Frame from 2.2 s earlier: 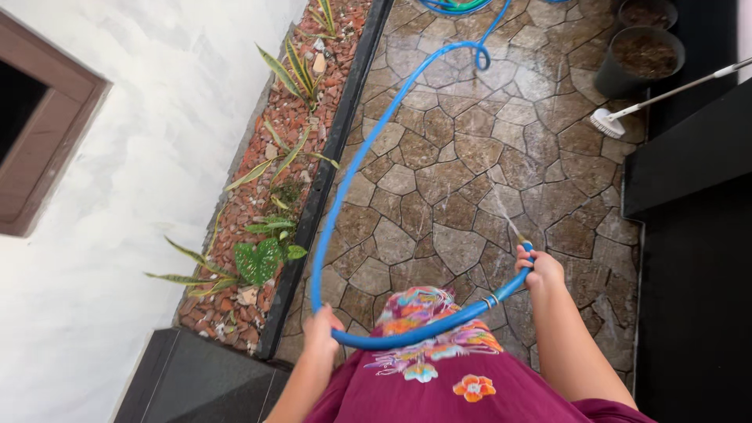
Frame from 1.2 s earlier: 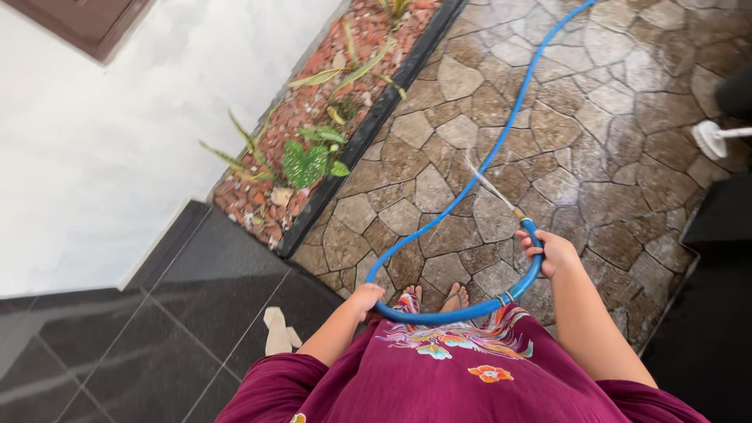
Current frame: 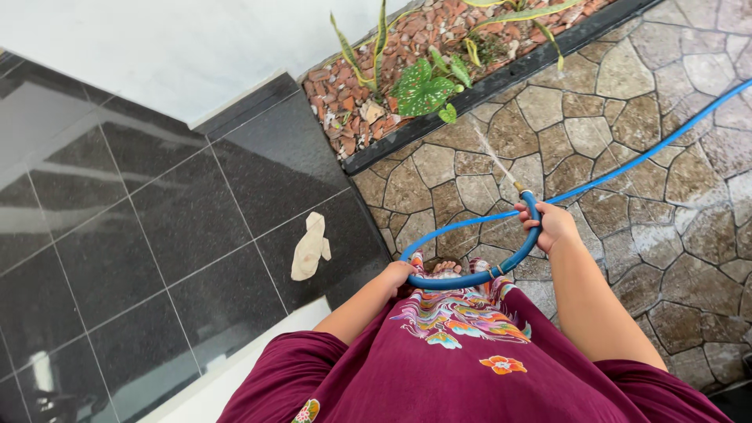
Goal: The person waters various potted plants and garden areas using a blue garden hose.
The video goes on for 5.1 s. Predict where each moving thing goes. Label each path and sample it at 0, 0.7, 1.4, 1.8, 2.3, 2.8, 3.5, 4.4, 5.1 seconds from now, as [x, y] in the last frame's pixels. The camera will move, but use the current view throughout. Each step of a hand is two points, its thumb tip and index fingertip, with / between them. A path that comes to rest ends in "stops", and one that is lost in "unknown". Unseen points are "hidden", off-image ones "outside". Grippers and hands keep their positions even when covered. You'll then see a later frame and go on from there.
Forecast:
blue garden hose: [464, 282] [442, 293] [487, 333] [506, 343] [495, 315] [462, 289] [479, 251] [487, 221] [475, 159]
left hand: [419, 269]/[417, 271] [411, 297]/[408, 302] [453, 344]/[452, 346] [463, 354]/[461, 353] [446, 297]/[446, 299] [421, 249]/[419, 250] [432, 212]/[431, 212] [444, 179]/[443, 179] [463, 99]/[462, 100]
right hand: [538, 206]/[526, 202] [466, 208]/[457, 209] [485, 245]/[477, 250] [523, 258]/[514, 262] [551, 251]/[535, 254] [541, 269]/[526, 264] [568, 230]/[557, 226] [566, 202]/[552, 199] [544, 182]/[532, 179]

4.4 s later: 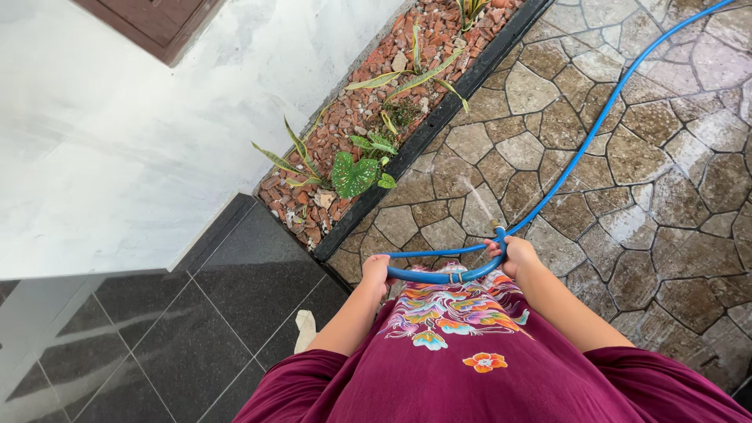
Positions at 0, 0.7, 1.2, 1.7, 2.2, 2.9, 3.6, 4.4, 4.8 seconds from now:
blue garden hose: [442, 278] [409, 227] [401, 244] [406, 276] [414, 308] [419, 319] [466, 371] [528, 384] outside
left hand: [389, 254]/[388, 254] [380, 179]/[379, 180] [405, 187]/[405, 188] [428, 221]/[428, 221] [439, 256]/[440, 255] [445, 267]/[445, 265] [497, 317]/[495, 317] [559, 334]/[549, 332] [572, 376]/[561, 369]
right hand: [504, 237]/[493, 237] [477, 228]/[466, 227] [453, 287]/[450, 285] [427, 339]/[425, 334] [434, 387]/[433, 382] [450, 384]/[450, 377] outside outside outside

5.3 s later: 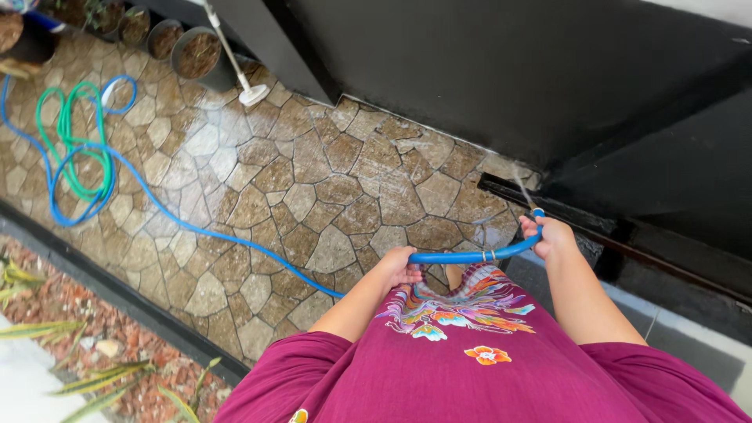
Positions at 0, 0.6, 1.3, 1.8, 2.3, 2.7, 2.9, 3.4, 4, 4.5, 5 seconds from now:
blue garden hose: [470, 257] [470, 254] [429, 286] [402, 336] [396, 326] [416, 286] [429, 263] [456, 226] [447, 211] [441, 206] [445, 221]
left hand: [414, 249]/[415, 254] [417, 261]/[419, 267] [379, 306]/[380, 308] [350, 365]/[349, 363] [350, 360]/[349, 359] [365, 314]/[364, 315] [377, 289]/[377, 288] [401, 249]/[399, 250] [398, 243]/[397, 245] [399, 242]/[397, 244] [400, 256]/[398, 257]
right hand: [537, 214]/[533, 214] [514, 200]/[511, 202] [445, 231]/[445, 234] [406, 279]/[406, 283] [402, 268]/[403, 277] [433, 228]/[431, 236] [452, 203]/[449, 209] [487, 166]/[485, 169] [461, 141]/[458, 144] [446, 127]/[440, 123] [453, 155]/[451, 158]

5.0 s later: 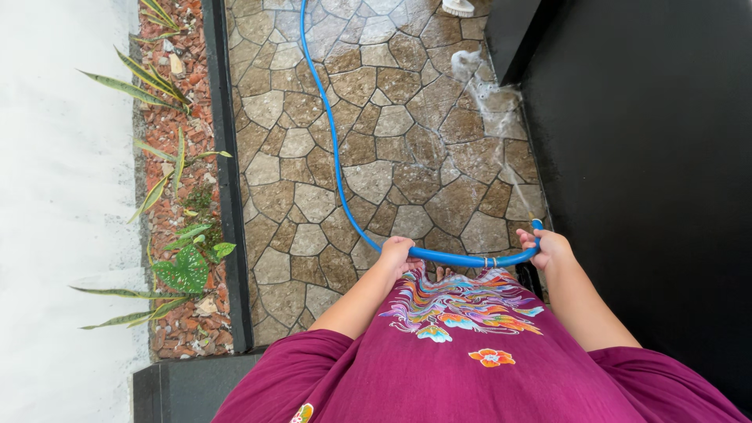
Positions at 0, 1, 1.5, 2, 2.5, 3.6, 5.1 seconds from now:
blue garden hose: [470, 261] [380, 274] [381, 267] [436, 235] [482, 201] [390, 203] [434, 112]
left hand: [413, 243]/[410, 241] [325, 270]/[325, 270] [328, 262]/[327, 262] [383, 222]/[381, 223] [423, 192]/[421, 192] [336, 203]/[335, 203] [380, 109]/[380, 111]
right hand: [535, 229]/[531, 228] [415, 226]/[412, 227] [425, 220]/[421, 221] [496, 196]/[492, 196] [553, 157]/[551, 153] [422, 155]/[418, 159] [496, 64]/[494, 63]

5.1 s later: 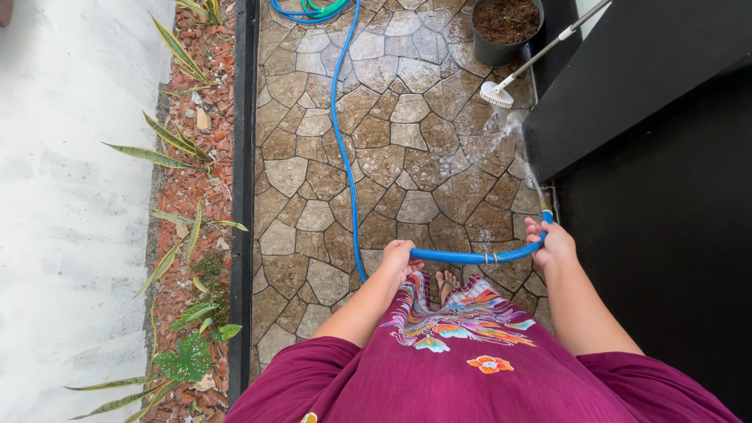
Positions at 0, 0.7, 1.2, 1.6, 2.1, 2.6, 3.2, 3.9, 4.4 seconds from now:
blue garden hose: [470, 258] [472, 251] [431, 257] [393, 255] [369, 259] [349, 257] [330, 274] [375, 267] [389, 248]
left hand: [412, 244]/[411, 244] [413, 239]/[412, 239] [375, 244]/[373, 244] [340, 251]/[339, 251] [320, 252]/[320, 255] [304, 260]/[307, 263] [295, 280]/[289, 275] [331, 246]/[338, 236] [348, 230]/[355, 219]
right hand: [544, 222]/[541, 218] [527, 212]/[521, 213] [468, 213]/[461, 217] [431, 202]/[425, 199] [397, 203]/[393, 201] [373, 194]/[370, 190] [345, 206]/[341, 202] [421, 224]/[419, 223] [436, 206]/[429, 207]

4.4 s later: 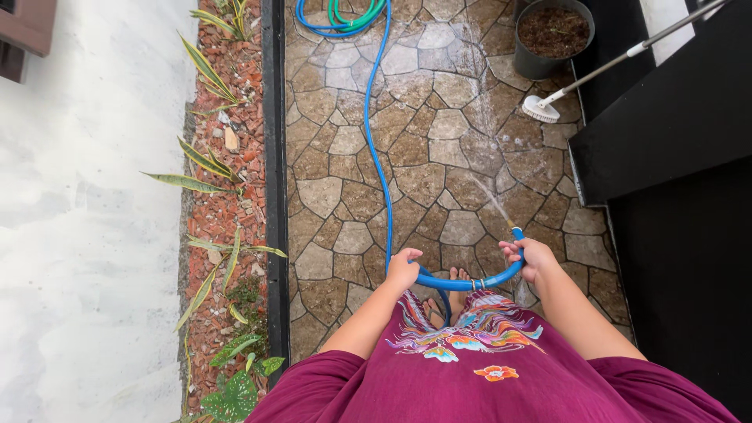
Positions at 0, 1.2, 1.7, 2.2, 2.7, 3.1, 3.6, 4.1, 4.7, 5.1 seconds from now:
blue garden hose: [462, 286] [417, 252] [427, 225] [445, 181] [465, 151] [451, 148] [433, 153] [389, 156] [349, 156] [356, 143]
left hand: [415, 265]/[420, 253] [374, 233]/[384, 230] [391, 195]/[398, 200] [407, 181]/[399, 173] [432, 150]/[417, 150] [421, 150]/[402, 149] [405, 149]/[383, 156] [360, 155]/[343, 166] [335, 151]/[323, 171] [344, 135]/[342, 151]
right hand: [513, 241]/[504, 240] [474, 217]/[470, 216] [501, 210]/[495, 207] [512, 162]/[510, 161] [524, 122]/[518, 123] [508, 111]/[501, 112] [485, 108]/[479, 111] [429, 108]/[424, 112] [372, 111]/[370, 114] [390, 97]/[389, 94]

